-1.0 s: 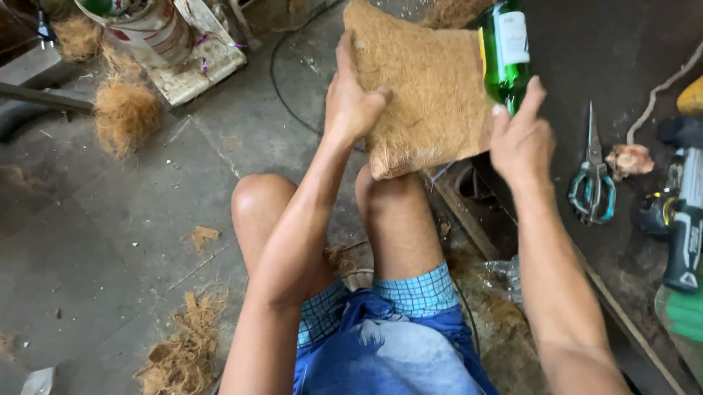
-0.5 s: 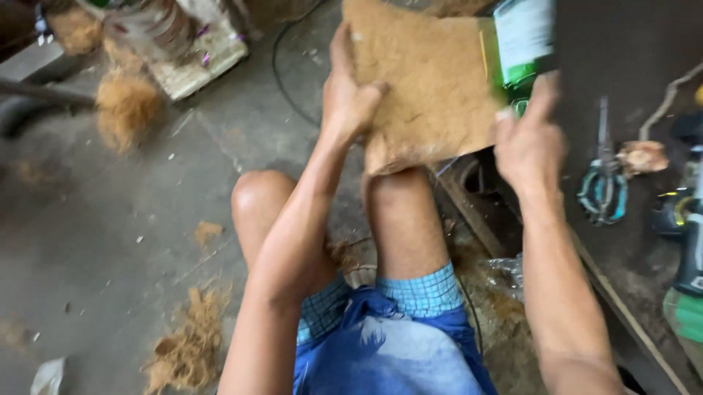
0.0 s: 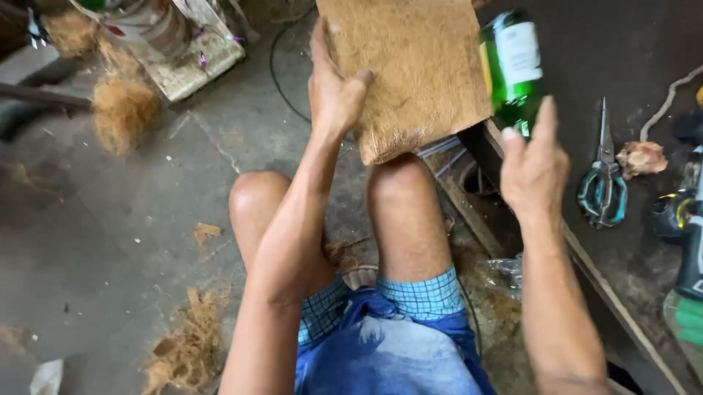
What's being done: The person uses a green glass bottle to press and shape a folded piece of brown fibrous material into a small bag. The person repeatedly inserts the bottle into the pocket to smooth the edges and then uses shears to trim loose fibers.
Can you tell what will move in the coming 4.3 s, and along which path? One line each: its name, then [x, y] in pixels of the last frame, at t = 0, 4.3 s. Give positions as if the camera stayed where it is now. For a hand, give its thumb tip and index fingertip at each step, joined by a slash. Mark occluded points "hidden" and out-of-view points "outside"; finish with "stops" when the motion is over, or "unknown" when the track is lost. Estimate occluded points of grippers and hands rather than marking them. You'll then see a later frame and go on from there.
brown coconut-fiber bag: [409, 71] [434, 12]
green glass bottle with white and yellow labels: [513, 68] outside
left hand: [366, 75]/[318, 17] outside
right hand: [512, 130]/[552, 100] [630, 64]/[621, 62]

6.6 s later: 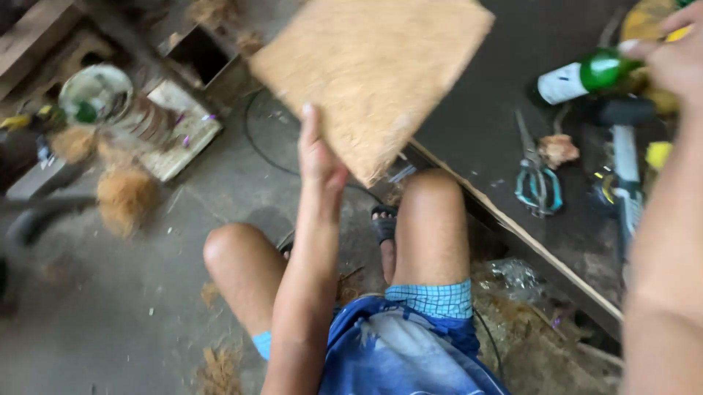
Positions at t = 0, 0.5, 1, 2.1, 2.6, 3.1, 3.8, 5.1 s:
brown coconut-fiber bag: [373, 75] [399, 70] [409, 60] [443, 90] [417, 129] [352, 51] [358, 79] [362, 93]
left hand: [309, 103]/[330, 89] [313, 85]/[326, 77] [319, 78]/[332, 62] [398, 91]/[377, 38] [360, 82]/[357, 67] [252, 96]/[248, 94] [309, 132]/[292, 118] [348, 172]/[332, 145]

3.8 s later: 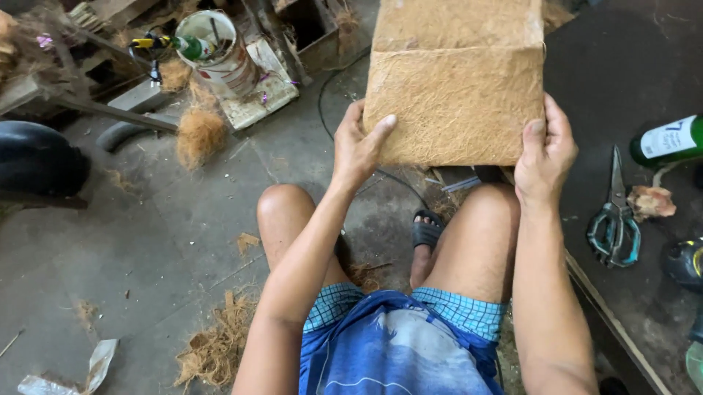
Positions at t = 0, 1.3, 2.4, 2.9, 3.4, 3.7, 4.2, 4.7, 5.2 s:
brown coconut-fiber bag: [456, 79] [451, 94] [454, 85] [457, 108] [456, 111] [435, 97] [445, 108] [437, 114] [437, 115]
teal-handled shears: [615, 215] [615, 215] [615, 215] [615, 215] [615, 215] [615, 215] [595, 220] [613, 144] [592, 124]
left hand: [393, 117]/[378, 101] [416, 166]/[407, 137] [403, 171]/[395, 134] [407, 171]/[402, 145] [406, 168]/[402, 148] [390, 169]/[386, 152] [387, 174]/[387, 150] [375, 174]/[378, 149] [372, 176]/[377, 152]
right hand: [536, 117]/[542, 93] [550, 98]/[536, 113] [559, 81]/[552, 89] [578, 75]/[565, 82] [522, 111]/[520, 119] [634, 176]/[632, 175] [603, 253]/[621, 229] [639, 187]/[663, 149] [621, 159]/[642, 124]

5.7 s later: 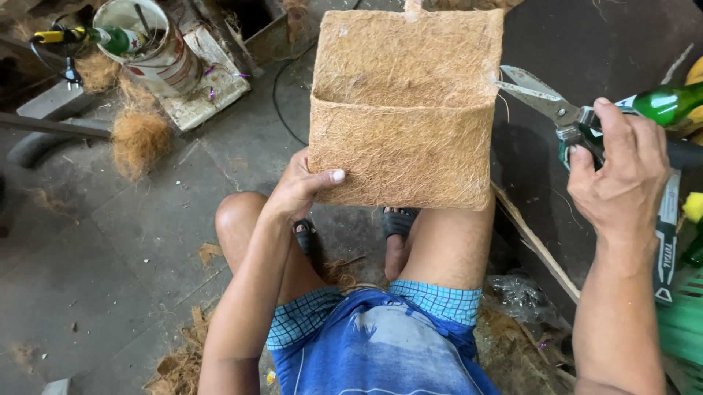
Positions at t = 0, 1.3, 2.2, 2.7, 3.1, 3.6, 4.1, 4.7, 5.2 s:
brown coconut-fiber bag: [404, 109] [415, 121] [398, 106] [406, 112] [405, 113] [403, 107] [385, 111] [417, 52] [481, 68]
teal-handled shears: [569, 114] [543, 117] [531, 135] [534, 163] stops
left hand: [343, 178]/[346, 150] [352, 192]/[357, 165] [341, 181]/[344, 152] [352, 186]/[352, 159] [350, 187]/[353, 161] [347, 184]/[349, 153] [304, 108]/[301, 84] [279, 92]/[207, 67] [423, 73]/[401, 49]
right hand: [585, 143]/[602, 104] [563, 143]/[579, 106] [530, 160]/[547, 143] [517, 89]/[511, 91] [495, 63]/[495, 90] [516, 82]/[515, 66] [470, 77]/[469, 89] [507, 85]/[500, 98] [505, 181]/[494, 174]

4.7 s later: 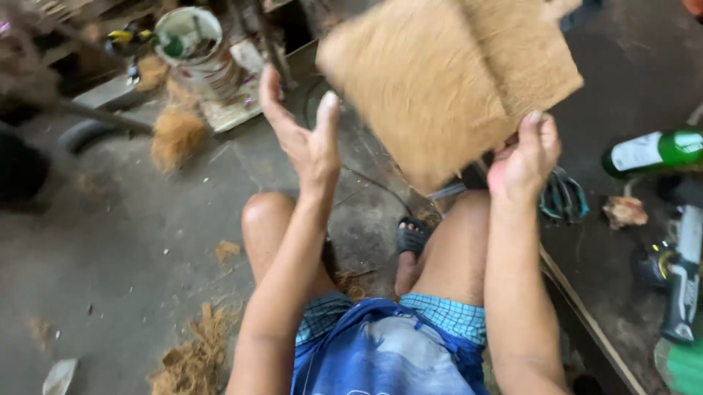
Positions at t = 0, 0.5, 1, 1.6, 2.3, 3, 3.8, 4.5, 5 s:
brown coconut-fiber bag: [450, 77] [508, 96] [491, 107] [485, 106] [501, 104] [504, 112] [502, 104] [493, 106] [496, 115]
green glass bottle with white and yellow labels: [657, 151] [657, 151] [657, 153] [651, 165] [623, 132] [557, 134] [550, 141] [559, 132] [585, 140]
teal-handled shears: [560, 189] [560, 189] [560, 189] [560, 189] [594, 152] [617, 179] stops
left hand: [327, 98]/[267, 72] [453, 96]/[434, 73] [452, 92]/[429, 71] [434, 106]/[416, 92] [454, 104]/[431, 81] [471, 170]/[499, 102] [514, 131]/[513, 88] [495, 124]/[494, 117] [493, 127]/[496, 117]
right hand: [533, 112]/[525, 123] [525, 202]/[514, 195] outside [633, 203]/[675, 190] [585, 164]/[613, 172] [545, 185]/[584, 158] [545, 185]/[577, 165] [534, 172]/[583, 155] [553, 179]/[597, 168]

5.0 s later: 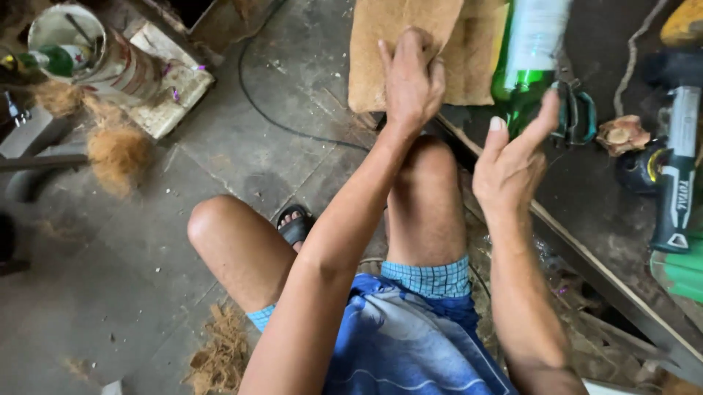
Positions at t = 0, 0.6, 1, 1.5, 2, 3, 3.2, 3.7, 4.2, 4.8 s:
green glass bottle with white and yellow labels: [532, 57] [536, 31] [512, 15] [530, 15] [495, 42] [554, 32] [550, 22] [543, 30] [529, 57] [523, 65]
right hand: [502, 118]/[550, 91] [510, 77]/[558, 47] [505, 53]/[537, 31] [522, 54]/[560, 26] [489, 87]/[521, 54] [527, 85]/[574, 58] [531, 71]/[577, 40] [523, 73]/[571, 40] [507, 102]/[552, 74] [494, 126]/[541, 100]

